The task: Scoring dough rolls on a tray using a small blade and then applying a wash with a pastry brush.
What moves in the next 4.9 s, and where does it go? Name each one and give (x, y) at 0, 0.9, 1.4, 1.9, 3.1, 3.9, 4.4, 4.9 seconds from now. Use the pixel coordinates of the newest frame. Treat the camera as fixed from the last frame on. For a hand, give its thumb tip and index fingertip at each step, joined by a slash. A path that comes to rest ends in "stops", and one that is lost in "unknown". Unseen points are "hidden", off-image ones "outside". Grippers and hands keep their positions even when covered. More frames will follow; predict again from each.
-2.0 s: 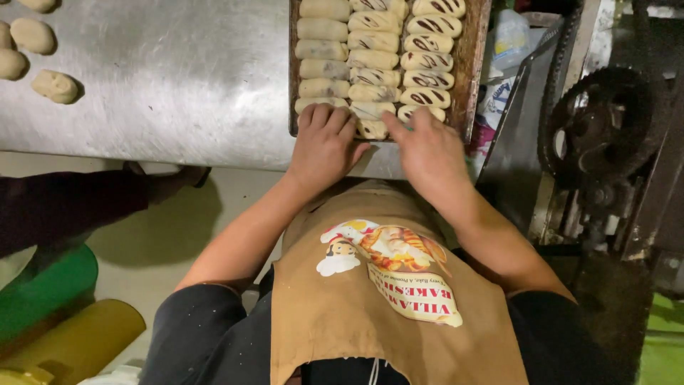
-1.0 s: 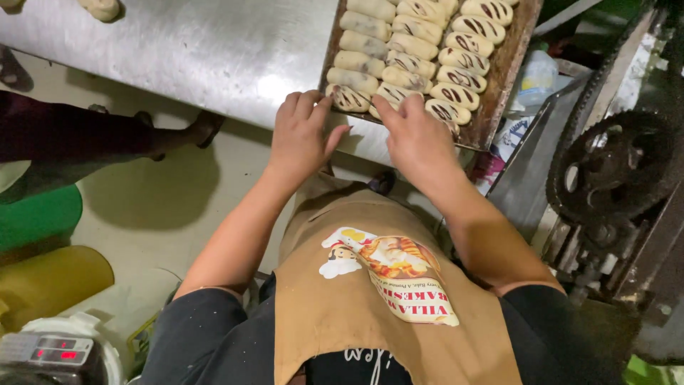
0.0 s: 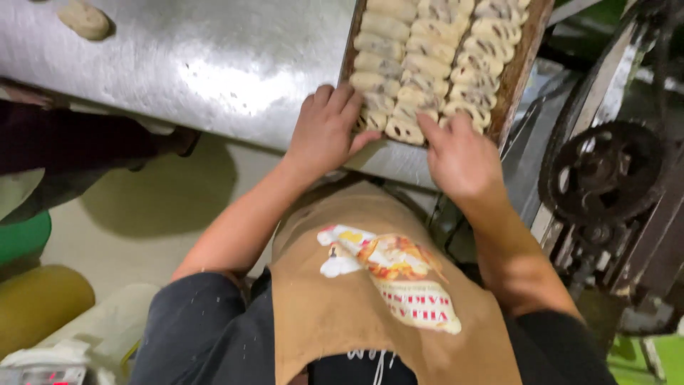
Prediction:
teal and black utility knife: (406, 111) (413, 104) (388, 65) (409, 77) (407, 46) (393, 5) (418, 9) outside
left hand: (382, 137)/(361, 93) (392, 132)/(366, 86) (396, 116)/(373, 66) (390, 104)/(364, 55) (388, 81)/(368, 33) (399, 54)/(374, 9) (408, 55)/(380, 4) (399, 30)/outside
right hand: (436, 146)/(418, 118) (442, 137)/(424, 109) (416, 92)/(403, 61) (436, 116)/(422, 84) (432, 86)/(417, 58) (414, 41)/(397, 9) (446, 48)/(426, 18) (446, 31)/(422, 27)

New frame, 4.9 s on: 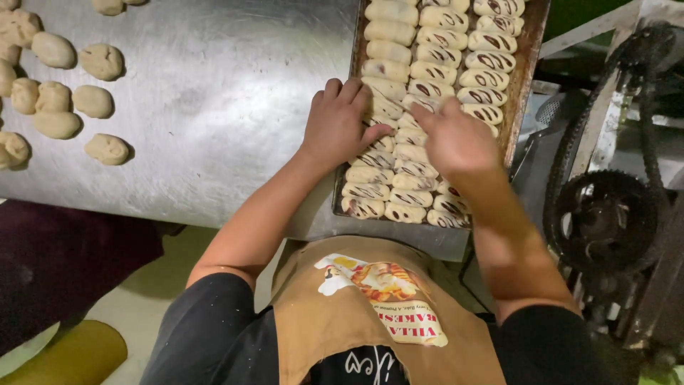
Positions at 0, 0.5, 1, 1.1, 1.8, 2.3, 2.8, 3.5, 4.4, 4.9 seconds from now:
teal and black utility knife: (398, 104) (400, 88) (416, 88) (403, 71) (410, 66) (387, 48) (431, 61) (411, 28) (420, 21) (430, 16)
left hand: (391, 130)/(366, 91) (399, 133)/(379, 88) (396, 118)/(373, 75) (399, 119)/(379, 70) (406, 119)/(387, 66) (401, 99)/(379, 51) (406, 97)/(383, 52) (403, 75)/(381, 31) (409, 58)/(386, 16) (416, 55)/(389, 14)
right hand: (434, 134)/(412, 124) (432, 119)/(411, 95) (448, 117)/(424, 93) (432, 100)/(410, 75) (440, 92)/(414, 67) (418, 78)/(399, 52) (464, 89)/(436, 69) (447, 52)/(419, 28) (449, 52)/(427, 26) (460, 44)/(440, 21)

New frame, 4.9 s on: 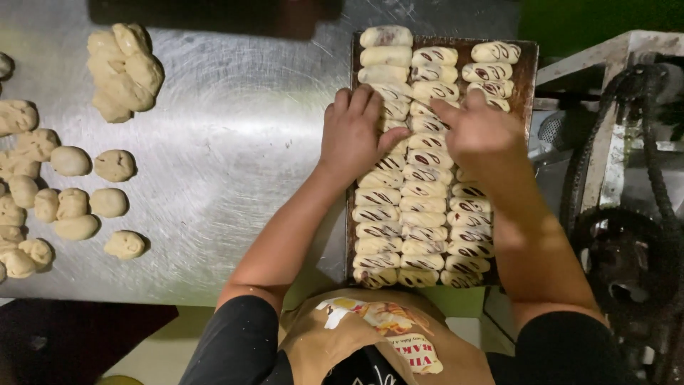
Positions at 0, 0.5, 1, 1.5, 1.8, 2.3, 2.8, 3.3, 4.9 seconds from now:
teal and black utility knife: (419, 101) (393, 72) (414, 63) (413, 61) (429, 58) (423, 34) (429, 41) (418, 163) hidden
left hand: (410, 133)/(379, 96) (410, 116)/(381, 76) (407, 102)/(377, 66) (409, 100)/(381, 60) (420, 97)/(390, 58) (407, 75)/(377, 32) (417, 79)/(391, 36) (385, 230)/(389, 209) unknown
right hand: (451, 124)/(429, 105) (430, 100)/(405, 68) (443, 100)/(419, 73) (447, 86)/(424, 71) (470, 83)/(440, 59) (454, 61)/(429, 40) (468, 73)/(437, 51) (427, 161)/(427, 152) unknown

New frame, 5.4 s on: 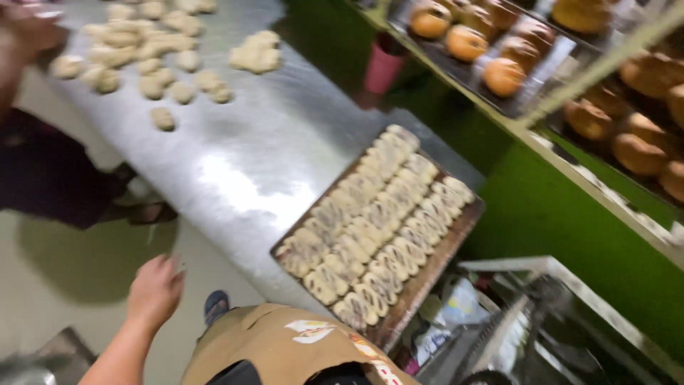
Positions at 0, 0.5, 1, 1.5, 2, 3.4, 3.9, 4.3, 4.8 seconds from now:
Pocari Sweat bottle with blue label: hidden (623, 278) (308, 247) (235, 229) (233, 242) (282, 268) (246, 263) (237, 246) (219, 243)
left hand: (185, 273)/(179, 253) (336, 268)/(337, 221) (265, 250)/(325, 258) (181, 258)/(254, 253) (178, 264)/(245, 261) (258, 307)/(286, 246) (218, 310)/(268, 214) (197, 286)/(240, 198) (192, 275)/(227, 197)

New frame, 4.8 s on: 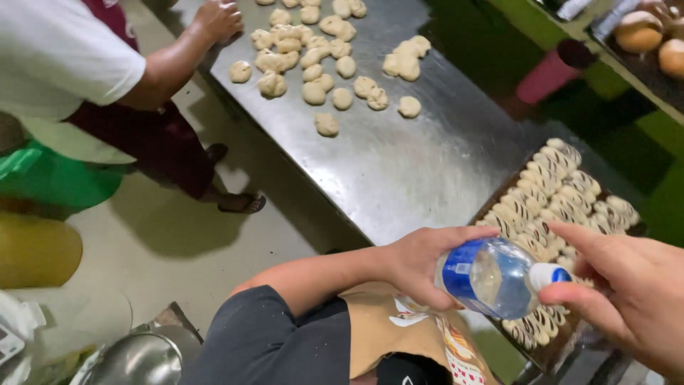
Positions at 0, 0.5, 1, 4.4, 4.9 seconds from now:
Pocari Sweat bottle with blue label: (492, 277) (486, 285) (520, 309) hidden hidden
left hand: (459, 303)/(497, 231) (454, 309)/(484, 237) (478, 327)/(519, 261) unknown
right hand: (541, 298)/(550, 238) (529, 314)/(526, 256) (581, 343)/(588, 323) unknown

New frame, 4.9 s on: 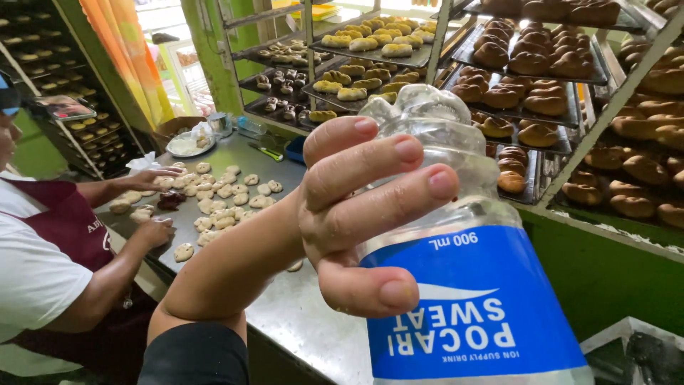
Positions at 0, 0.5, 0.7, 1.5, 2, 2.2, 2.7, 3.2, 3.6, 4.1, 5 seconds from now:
Pocari Sweat bottle with blue label: (454, 257) (387, 240) (352, 259) (438, 383) outside outside outside outside outside outside hidden
left hand: (441, 296)/(400, 278) (414, 255)/(327, 242) (327, 260)/(321, 237) outside/(444, 361) outside/(538, 382) outside outside/(556, 377) outside/(532, 368) outside/(534, 345) outside/(524, 312) (345, 352)/(329, 328)

